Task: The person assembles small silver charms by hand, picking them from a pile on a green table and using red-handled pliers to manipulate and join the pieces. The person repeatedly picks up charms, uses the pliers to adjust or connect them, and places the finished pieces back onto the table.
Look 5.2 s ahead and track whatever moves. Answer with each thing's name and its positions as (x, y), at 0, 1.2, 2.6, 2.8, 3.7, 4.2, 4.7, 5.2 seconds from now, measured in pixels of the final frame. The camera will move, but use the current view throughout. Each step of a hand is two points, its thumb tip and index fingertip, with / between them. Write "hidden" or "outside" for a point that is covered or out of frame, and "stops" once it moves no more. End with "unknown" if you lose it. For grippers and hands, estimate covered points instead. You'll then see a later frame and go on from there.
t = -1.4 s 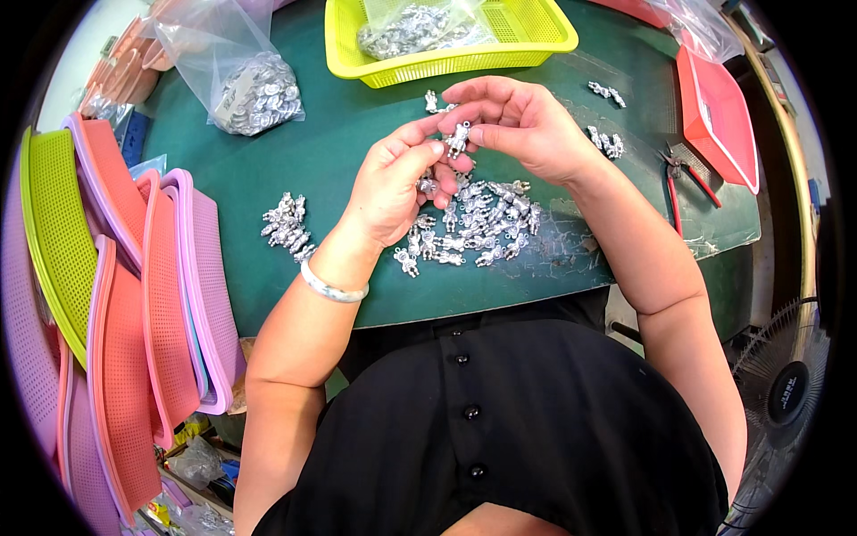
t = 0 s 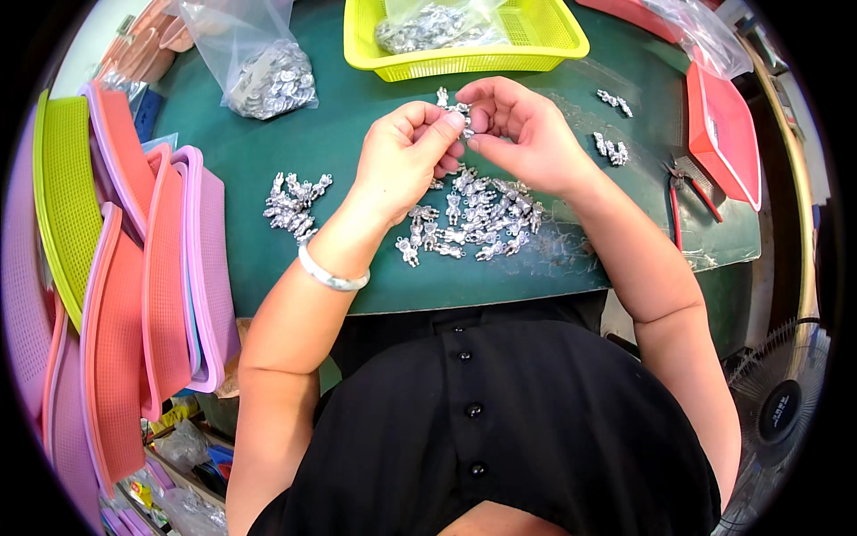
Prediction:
silver bear charm: (463, 123) (426, 132) (430, 175) (429, 174) (429, 164) (426, 170) stops
silver bear charm: hidden (482, 135) (461, 134) (460, 135) (446, 140) hidden hidden hidden
silver bear charm: hidden hidden (470, 96) (470, 96) (484, 128) (485, 131) (454, 136) (457, 133)
left hand: (455, 123)/(458, 129) (424, 131)/(435, 114) (438, 138)/(447, 138) (436, 137)/(447, 138) (431, 143)/(443, 134) (438, 140)/(449, 140) stops
right hand: (473, 145)/(460, 104) (497, 139)/(473, 102) (480, 124)/(465, 80) (480, 125)/(464, 81) (496, 133)/(469, 89) (503, 132)/(479, 93) (476, 139)/(450, 102) (473, 135)/(457, 92)

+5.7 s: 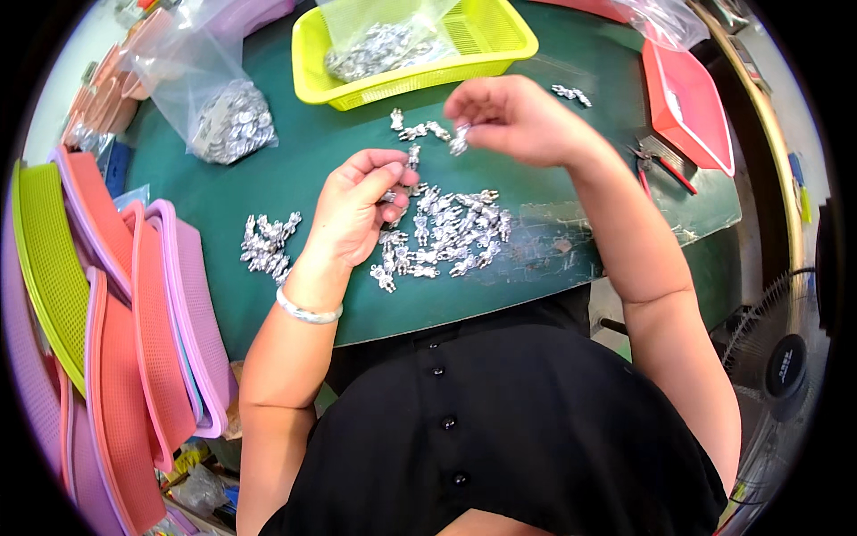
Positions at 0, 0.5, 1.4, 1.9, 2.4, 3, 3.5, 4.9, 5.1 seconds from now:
silver bear charm: (459, 139) (507, 122) (572, 104) stops
silver bear charm: (438, 130) (438, 130) (411, 156) (409, 158) (412, 157) (413, 160) (418, 167) (395, 204) (394, 205)
silver bear charm: (412, 131) (412, 131) (412, 131) (412, 131) (412, 131) (412, 131) (412, 131) (425, 161) (424, 163)
left hand: (398, 165)/(405, 159) (393, 164)/(403, 155) (392, 155)/(401, 159) (389, 152)/(397, 158) (392, 156)/(402, 156) (394, 158)/(405, 152) (405, 165)/(411, 152) (407, 164)/(425, 182) (407, 167)/(426, 184)
right hand: (473, 134)/(456, 113) (525, 119)/(516, 92) (435, 168)/(410, 130) (433, 169)/(420, 128) (434, 159)/(423, 130) (438, 165)/(421, 120) (447, 152)/(420, 115) (438, 140)/(432, 108) (440, 137)/(431, 105)

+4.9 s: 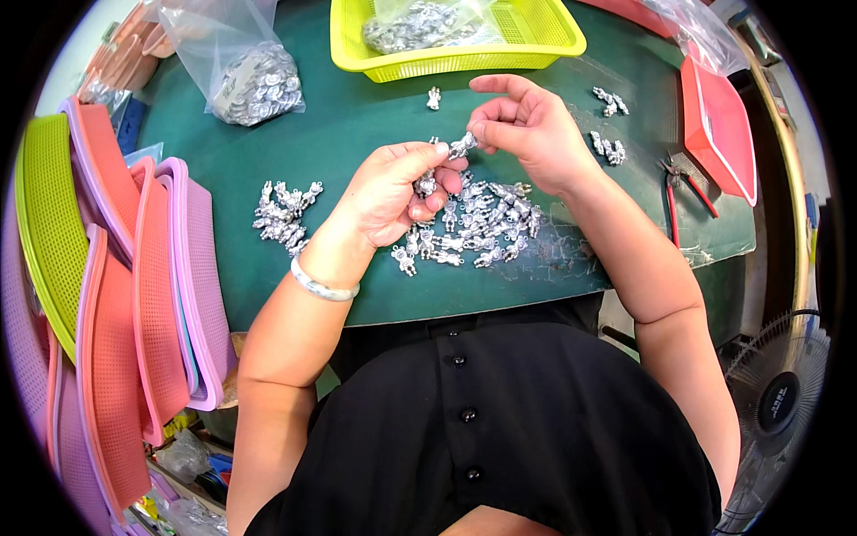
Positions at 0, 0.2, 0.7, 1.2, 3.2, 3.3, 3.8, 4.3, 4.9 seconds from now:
red-handled pliers: (682, 186) (682, 186) (682, 186) (682, 186) (682, 186) (682, 186) (676, 188) (556, 243) (501, 229)
silver bear charm: (461, 145) (459, 146) (458, 146) (459, 147) (501, 192) (500, 190) (486, 212) (460, 223) (448, 232)
left hand: (442, 145)/(458, 166) (441, 149)/(458, 168) (444, 151)/(458, 168) (446, 154)/(444, 152) (478, 190)/(489, 194) (479, 190)/(490, 193) (473, 209)/(492, 193) (454, 218)/(465, 194) (450, 226)/(456, 209)
right hand: (476, 125)/(471, 91) (479, 122)/(472, 88) (484, 123)/(471, 87) (482, 126)/(467, 91) (560, 177)/(552, 141) (590, 174)/(595, 135) (674, 203)/(692, 171) (579, 267)/(582, 219) (522, 254)/(525, 214)

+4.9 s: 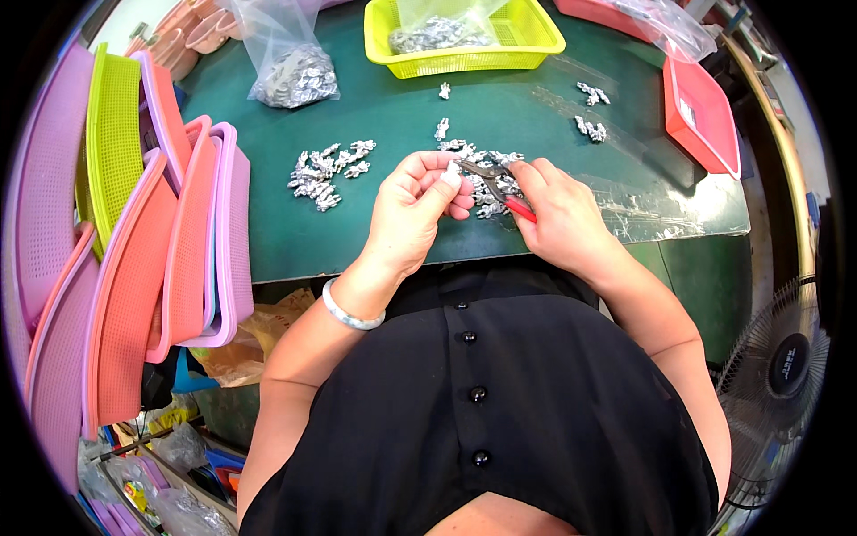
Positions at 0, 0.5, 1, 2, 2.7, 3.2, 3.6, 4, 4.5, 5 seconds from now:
red-handled pliers: (498, 184) (500, 177) (503, 194) (504, 203) (504, 206) (504, 208) (500, 206) (496, 204) (504, 194) (494, 190)
silver bear charm: (453, 170) (451, 168) (450, 178) (460, 192) (457, 196) (460, 202) (458, 204) (454, 201) (460, 188) (454, 186)
left hand: (455, 173)/(460, 163) (444, 168)/(456, 167) (459, 182)/(449, 163) (459, 194)/(468, 189) (467, 200)/(471, 187) (464, 203)/(462, 199) (464, 203)/(461, 200) (460, 205)/(458, 198) (466, 197)/(462, 190) (459, 190)/(455, 190)
right hand: (517, 207)/(517, 172) (521, 197)/(518, 158) (513, 218)/(508, 184) (524, 227)/(508, 197) (533, 225)/(518, 205) (534, 223)/(520, 196) (534, 220)/(521, 197) (534, 214)/(518, 190) (532, 208)/(524, 192) (529, 202)/(517, 179)

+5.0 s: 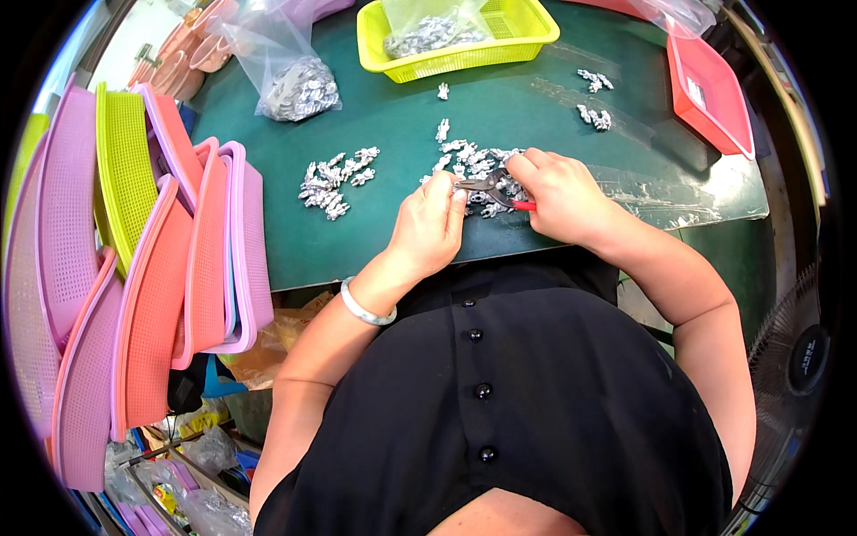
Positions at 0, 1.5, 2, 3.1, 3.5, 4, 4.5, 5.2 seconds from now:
red-handled pliers: (497, 189) (506, 183) (506, 181) (635, 127) (544, 173) (531, 177) (519, 174) (553, 145)
silver bear charm: (455, 188) (457, 178) (458, 176) (452, 162) (476, 164) (475, 167) (469, 166) (455, 156)
left hand: (461, 191)/(457, 191) (462, 180)/(463, 193) (464, 178)/(467, 189) (458, 171)/(475, 154) (485, 174)/(497, 172) (483, 176)/(492, 184) (477, 172)/(484, 180) (464, 161)/(479, 166)
right hand: (534, 198)/(519, 176) (524, 207)/(526, 197) (528, 201)/(529, 196) (635, 152)/(640, 128) (557, 199)/(559, 179) (542, 198)/(551, 186) (545, 191)/(538, 176) (551, 167)/(547, 140)

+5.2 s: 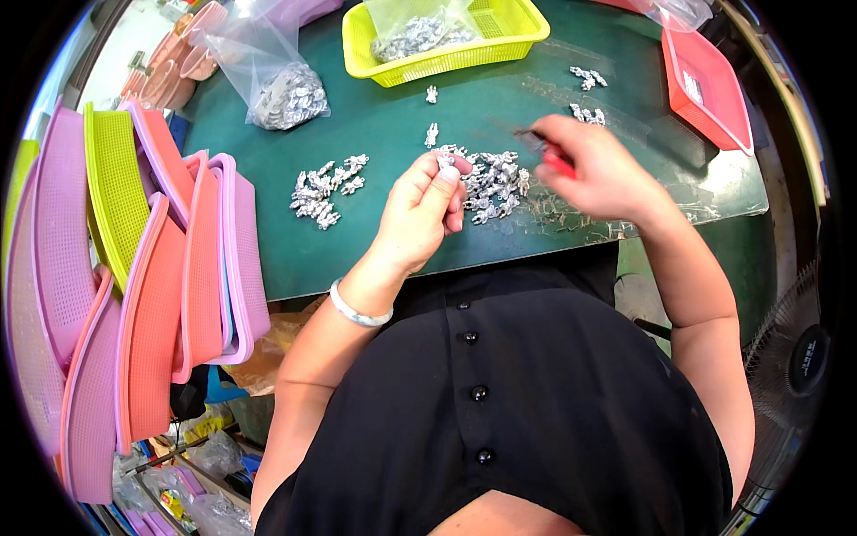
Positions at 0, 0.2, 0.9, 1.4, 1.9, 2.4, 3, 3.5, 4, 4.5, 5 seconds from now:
red-handled pliers: (546, 149) (627, 112) (674, 135) stops
silver bear charm: (446, 162) (441, 159) (383, 129) (397, 122) (403, 123) (406, 124) (402, 125) (405, 125) (409, 129) (411, 125) (415, 121)
silver bear charm: (431, 135) (431, 135) (431, 135) (432, 134) (448, 106) (427, 116) (427, 121) (428, 120) (429, 122) (423, 116) (428, 112)
left hand: (455, 167)/(471, 172) (447, 164)/(466, 158) (374, 112)/(390, 114) (383, 107)/(409, 107) (379, 105)/(419, 108) (421, 127)/(428, 112) (419, 126)/(426, 115) (422, 128)/(426, 117) (426, 128)/(435, 123) (423, 131)/(430, 110) (415, 119)/(429, 114)
right hand: (545, 171)/(540, 143) (622, 135)/(633, 103) (579, 111)/(574, 84) (454, 132)/(445, 127) (468, 115)/(466, 106) (450, 125)/(446, 118) (458, 133)/(441, 122) (450, 134)/(441, 119) (454, 131)/(446, 106) (451, 130)/(441, 95) (453, 122)/(449, 93)

